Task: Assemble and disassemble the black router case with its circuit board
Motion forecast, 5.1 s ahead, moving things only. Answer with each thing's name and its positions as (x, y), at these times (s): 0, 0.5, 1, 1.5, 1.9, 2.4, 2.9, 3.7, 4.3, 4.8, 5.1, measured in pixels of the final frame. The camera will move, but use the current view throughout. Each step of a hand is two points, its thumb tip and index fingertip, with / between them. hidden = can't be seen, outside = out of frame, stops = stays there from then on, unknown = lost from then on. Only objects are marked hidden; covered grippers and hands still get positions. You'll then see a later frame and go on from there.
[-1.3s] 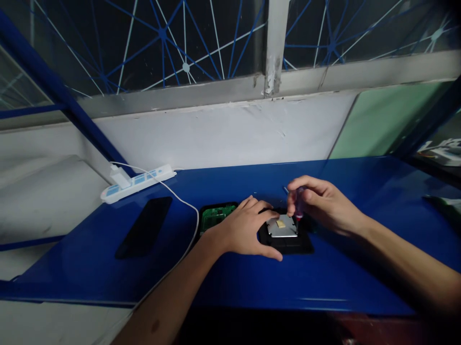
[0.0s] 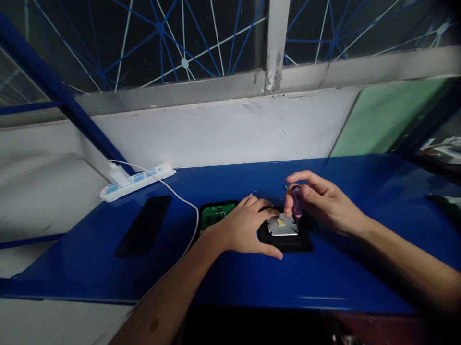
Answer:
screwdriver with clear purple and red handle: (297, 208) (299, 207) (298, 202) (298, 203) (297, 204) (302, 205) (303, 203) (292, 184) (290, 186) (289, 186) (293, 184)
left hand: (284, 261)/(283, 216) (284, 261)/(284, 217) (283, 259)/(283, 217) (284, 259)/(283, 216) (285, 261)/(283, 217) (284, 260)/(282, 217) (284, 260)/(281, 216) (279, 229)/(277, 210) (283, 223)/(279, 200) (284, 225)/(280, 202) (280, 219)/(278, 199)
right hand: (300, 188)/(288, 184) (299, 190)/(296, 188) (301, 184)/(296, 181) (298, 187)/(297, 182) (296, 193)/(292, 185) (308, 188)/(302, 187) (308, 192)/(297, 188) (306, 173)/(306, 169) (306, 177)/(306, 172) (307, 179)/(307, 174) (313, 176)/(314, 171)

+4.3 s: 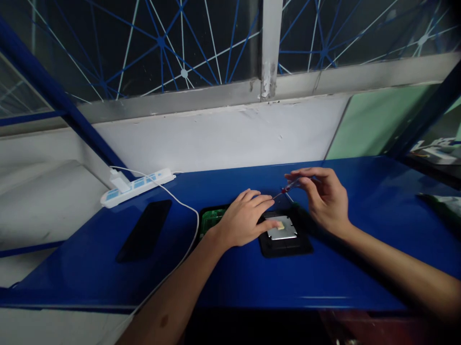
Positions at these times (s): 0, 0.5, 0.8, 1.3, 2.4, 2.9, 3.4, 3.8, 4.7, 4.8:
screwdriver with clear purple and red handle: (287, 189) (286, 189) (289, 187) (307, 181) (303, 191) (303, 191) (303, 191) (298, 193) (288, 199) (286, 201)
left hand: (281, 225)/(277, 203) (282, 227)/(278, 204) (279, 221)/(276, 202) (267, 213)/(271, 207) (261, 211)/(267, 204) (267, 219)/(270, 210) (261, 222)/(271, 214) (261, 222)/(271, 216) (285, 271)/(280, 223) (285, 273)/(280, 224)
right hand: (302, 180)/(302, 176) (302, 182)/(302, 178) (308, 179)/(309, 174) (300, 180)/(300, 176) (286, 239)/(279, 220) (287, 238)/(280, 220) (286, 238)/(279, 219) (282, 223)/(281, 209) (288, 191)/(293, 171) (286, 195)/(290, 176)

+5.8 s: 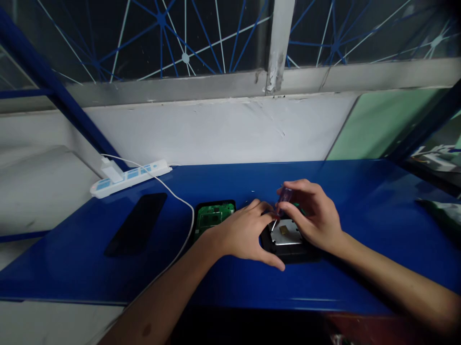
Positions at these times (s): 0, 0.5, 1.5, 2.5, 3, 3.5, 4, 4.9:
right hand: (282, 207)/(285, 185) (287, 210)/(284, 190) (279, 214)/(280, 197) (290, 205)/(279, 196) (284, 212)/(283, 198) (283, 217)/(281, 205) (276, 223)/(278, 206) (285, 212)/(278, 194)

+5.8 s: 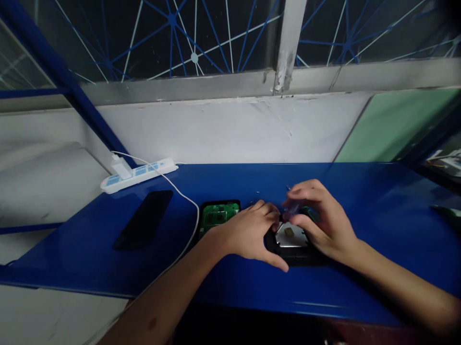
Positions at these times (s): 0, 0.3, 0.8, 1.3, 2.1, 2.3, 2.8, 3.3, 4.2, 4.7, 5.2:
screwdriver with clear purple and red handle: (288, 214) (285, 213) (286, 216) (286, 217) (286, 216) (285, 218) (294, 211) (295, 189) (324, 177) (310, 189) (317, 193)
left hand: (292, 277)/(291, 226) (292, 276)/(286, 225) (293, 277)/(290, 224) (293, 277)/(290, 227) (290, 276)/(282, 231) (290, 276)/(290, 227) (289, 273)/(277, 234) (284, 230)/(275, 212) (288, 238)/(279, 215) (295, 264)/(287, 226) (298, 279)/(285, 220)
right hand: (290, 215)/(290, 199) (297, 212)/(293, 192) (292, 216)/(292, 199) (291, 216)/(286, 201) (293, 215)/(288, 199) (291, 216)/(286, 203) (310, 203)/(307, 186) (305, 184)/(306, 172) (310, 175)/(309, 171) (306, 190)/(303, 184) (296, 256)/(288, 223)

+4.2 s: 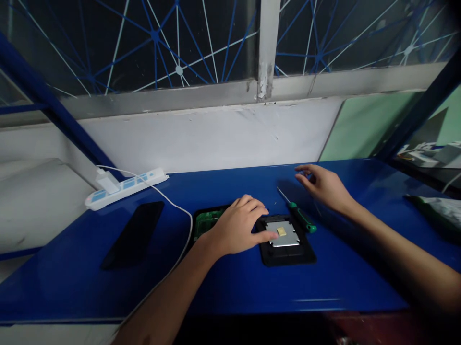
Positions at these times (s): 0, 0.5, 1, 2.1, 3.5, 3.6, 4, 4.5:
screwdriver with clear purple and red handle: (308, 177) (298, 189) (299, 193) stops
metal heat sink plate with yellow pad: (283, 234) (283, 234) (282, 234) (279, 234) (276, 222) (276, 222) (277, 224) (273, 230)
left hand: (279, 238)/(270, 217) (288, 264)/(279, 226) (292, 277)/(276, 221) (279, 253)/(276, 222) (272, 238)/(269, 210) (271, 236)/(269, 209) (272, 238)/(268, 212) (278, 242)/(272, 218)
right hand: (296, 176)/(296, 172) (295, 190)/(292, 184) (288, 255)/(280, 224) (284, 252)/(280, 220) (285, 238)/(280, 208) (285, 238)/(281, 207) (286, 242)/(283, 209) (281, 258)/(273, 212)

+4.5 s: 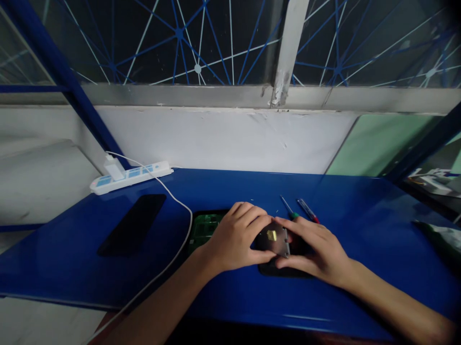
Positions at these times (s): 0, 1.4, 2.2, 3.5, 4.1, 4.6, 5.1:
metal heat sink plate with yellow pad: (274, 238) (276, 229) (275, 223) (276, 239) (288, 252) (275, 234) (275, 229)
left hand: (278, 251)/(274, 225) (272, 243)/(273, 215) (266, 235)/(263, 211) (277, 247)/(273, 223) (286, 267)/(287, 228) (278, 252)/(276, 219) (272, 246)/(272, 215)
right hand: (280, 268)/(277, 220) (286, 241)/(285, 211) (289, 238)/(286, 207) (284, 260)/(279, 219) (278, 263)/(276, 227) (282, 241)/(278, 213) (285, 241)/(281, 212)

